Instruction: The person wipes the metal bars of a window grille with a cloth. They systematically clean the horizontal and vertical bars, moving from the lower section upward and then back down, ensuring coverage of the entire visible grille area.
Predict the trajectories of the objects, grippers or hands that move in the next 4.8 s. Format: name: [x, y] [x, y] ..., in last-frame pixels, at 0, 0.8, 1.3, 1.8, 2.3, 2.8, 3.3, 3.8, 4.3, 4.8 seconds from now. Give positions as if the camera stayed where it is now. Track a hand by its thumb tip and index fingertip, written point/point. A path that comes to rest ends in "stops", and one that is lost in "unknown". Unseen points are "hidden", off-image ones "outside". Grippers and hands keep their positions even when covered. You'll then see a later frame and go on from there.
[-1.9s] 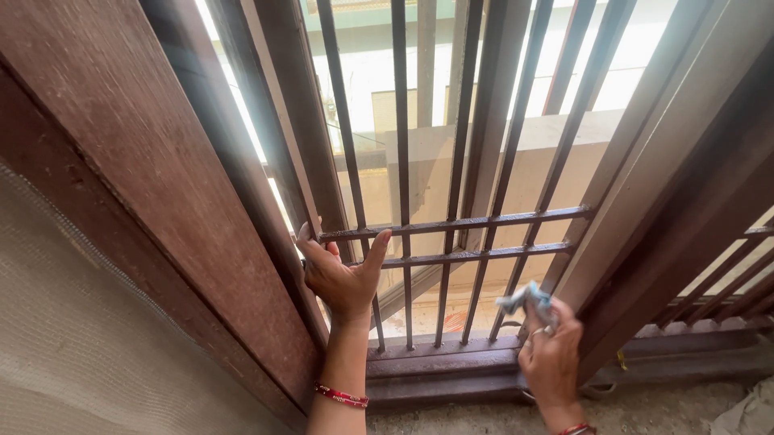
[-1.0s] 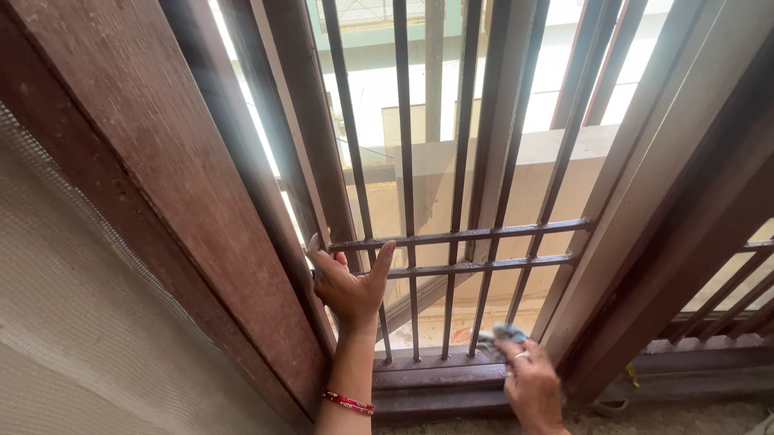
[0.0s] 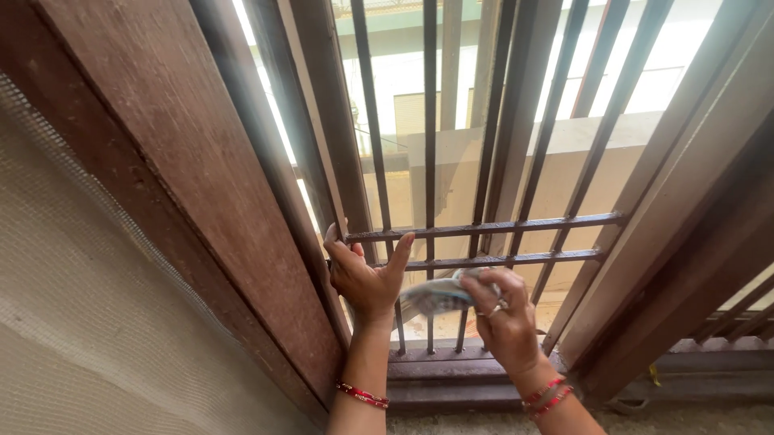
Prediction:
grey and blue checked cloth: [440, 295] [417, 290] [405, 309] [389, 361] [387, 360] [399, 340] [409, 311] [448, 292] [489, 308] [483, 355]
right hand: [480, 299]/[468, 280] [436, 305]/[412, 282] [429, 335]/[405, 311] [403, 365]/[380, 341] [389, 372]/[370, 360] [413, 353]/[388, 332] [440, 321]/[419, 302] [484, 300]/[459, 276] [506, 323]/[490, 298] [498, 360]/[482, 337]

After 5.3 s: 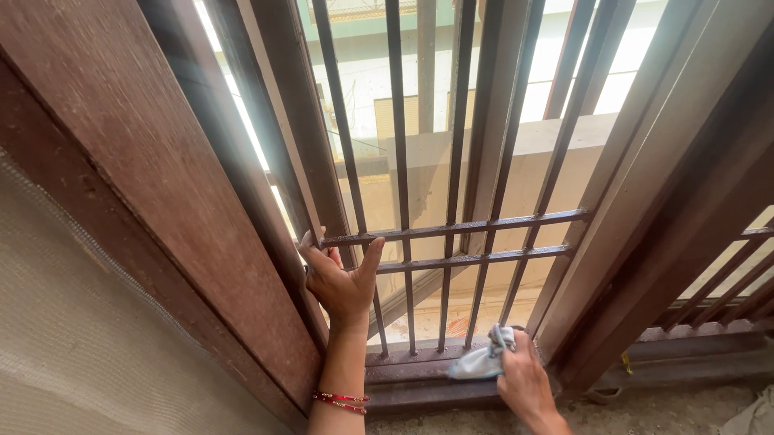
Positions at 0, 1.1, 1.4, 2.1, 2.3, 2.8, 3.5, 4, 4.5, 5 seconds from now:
grey and blue checked cloth: [486, 355] [520, 343] [552, 354] [509, 364] [521, 361] [549, 278] [521, 310] [520, 330] [494, 319] [508, 297]
left hand: [378, 239]/[323, 229] [378, 241]/[316, 233] [458, 303]/[383, 286] [490, 329]/[500, 338] [529, 349]/[531, 342] [361, 253]/[298, 255] [373, 241]/[325, 235] [373, 242]/[330, 233] [371, 244]/[326, 234] [367, 243]/[326, 231]
right hand: [507, 359]/[502, 343] [541, 361]/[538, 334] [567, 351]/[551, 348] [559, 364]/[598, 334] [527, 377]/[527, 344] [563, 286]/[579, 260] [527, 311]/[537, 295] [524, 341]/[541, 317] [491, 318]/[508, 306] [520, 300]/[529, 291]

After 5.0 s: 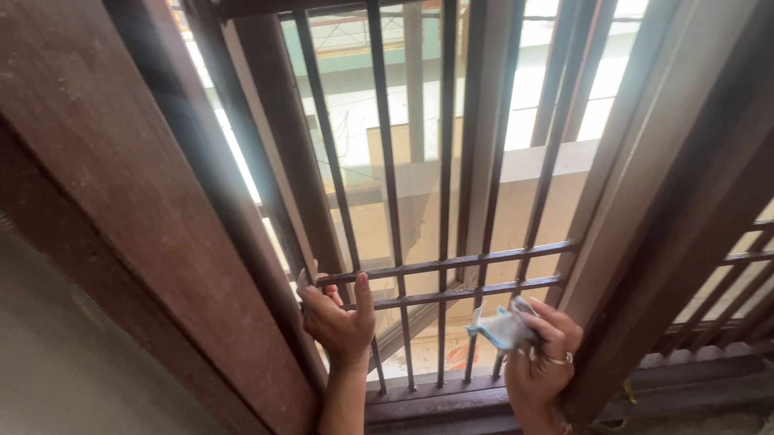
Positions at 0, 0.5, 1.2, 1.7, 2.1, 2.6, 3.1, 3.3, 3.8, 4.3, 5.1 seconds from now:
grey and blue checked cloth: [505, 327] [475, 381] [470, 380] [412, 355] [394, 321] [370, 378] [454, 392] [498, 389] [405, 385] [412, 369] [356, 240]
left hand: [360, 276]/[318, 264] [360, 276]/[317, 268] [359, 275]/[315, 265] [354, 274]/[310, 262] [351, 266]/[318, 257] [358, 270]/[317, 259] [365, 268]/[316, 257] [365, 269]/[317, 258] [360, 272]/[313, 260] [355, 265]/[285, 252] [324, 53]/[245, 43]
right hand: [517, 329]/[526, 320] [479, 394]/[458, 371] [447, 390]/[428, 385] [407, 371]/[394, 355] [394, 353]/[376, 331] [371, 396]/[355, 375] [458, 400]/[443, 382] [511, 401]/[512, 383] [387, 425]/[370, 396] [446, 373]/[420, 360] [378, 259]/[355, 248]

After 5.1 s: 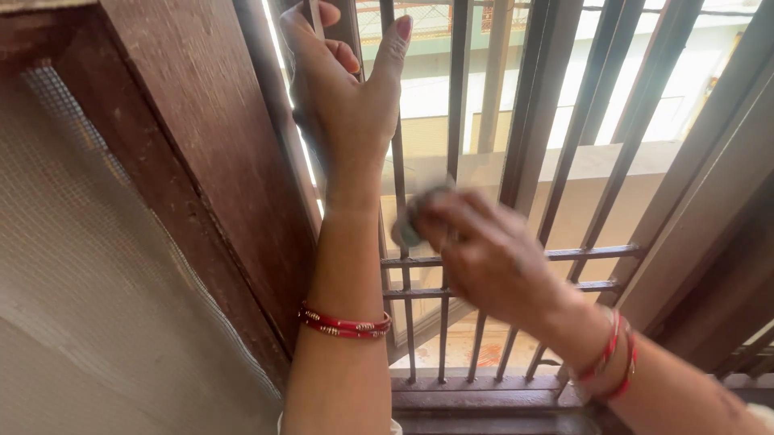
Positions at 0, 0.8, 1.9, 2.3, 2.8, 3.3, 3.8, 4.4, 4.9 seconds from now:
grey and blue checked cloth: [421, 215] [441, 220] [596, 46] [549, 248] [563, 126] [704, 58] [590, 228] [578, 271] [374, 58]
left hand: [411, 25]/[337, 14] [411, 39]/[339, 36] [397, 31]/[315, 17] [402, 33]/[322, 17] [401, 32]/[323, 18] [397, 30]/[319, 16] [395, 37]/[314, 21] [566, 258]/[564, 271] [392, 98]/[369, 43]
right hand: [441, 235]/[419, 222] [375, 236]/[360, 219] [563, 96]/[513, 61] [509, 261]/[489, 253] [567, 173]/[559, 155] [693, 145]/[695, 90] [587, 256]/[575, 234] [608, 285]/[638, 195] [734, 62]/[697, 70]

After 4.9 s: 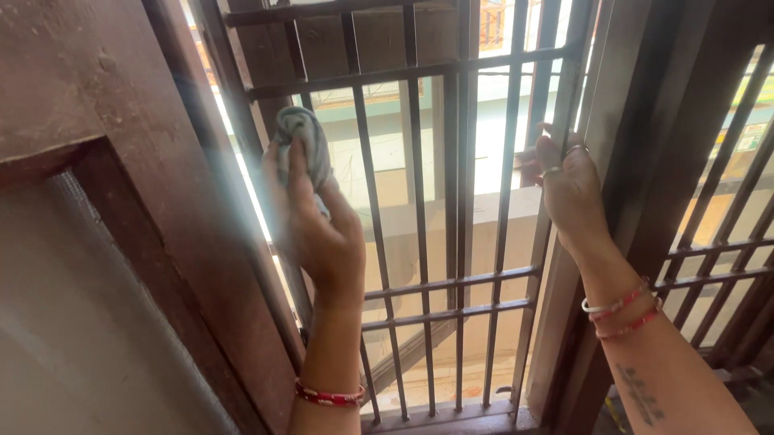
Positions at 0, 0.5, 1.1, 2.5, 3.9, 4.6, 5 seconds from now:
grey and blue checked cloth: [302, 147] [334, 261] [384, 173] [454, 167] [503, 271] [325, 285] [350, 333]
left hand: [318, 173]/[298, 138] [349, 280]/[340, 259] [397, 190]/[391, 177] [474, 197]/[449, 163] [494, 289]/[490, 256] [330, 298]/[312, 273] [354, 348]/[342, 321]
right hand: [548, 137]/[536, 140] [553, 132]/[552, 181] [585, 129]/[555, 180] [577, 134]/[547, 181] [573, 128]/[544, 167] [573, 131]/[555, 189] [570, 137]/[544, 191]

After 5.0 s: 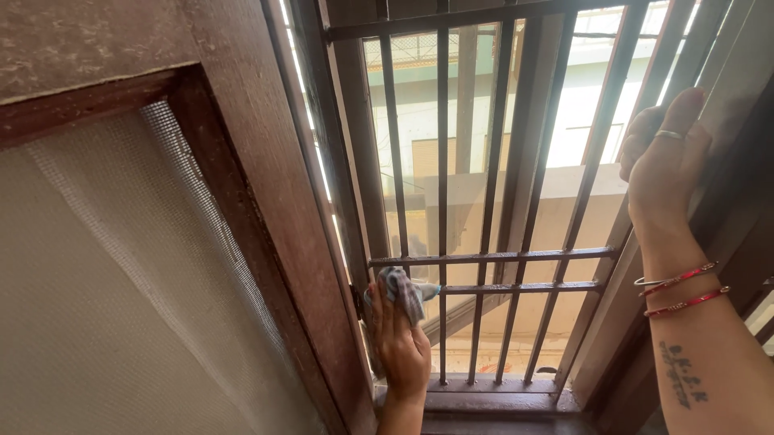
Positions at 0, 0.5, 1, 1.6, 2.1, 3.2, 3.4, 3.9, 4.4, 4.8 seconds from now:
grey and blue checked cloth: [402, 294] [451, 315] [441, 276] [505, 257] [421, 322] [435, 344] [437, 364] [461, 358] [492, 314] [508, 355]
left hand: [404, 308]/[395, 280] [454, 335]/[459, 308] [409, 241]/[344, 219] [396, 204]/[376, 240] [408, 202]/[377, 235] [410, 204]/[368, 215] [413, 205]/[371, 216] [410, 206]/[369, 218] [411, 202]/[368, 214] [408, 204]/[364, 213]
right hand: [707, 90]/[651, 159] [457, 360]/[452, 322] [437, 305]/[428, 291] [499, 269]/[514, 250] [418, 346]/[400, 325] [448, 366]/[435, 351] [459, 378]/[447, 367] [476, 370]/[465, 360] [513, 326]/[505, 308] [531, 362]/[517, 336]

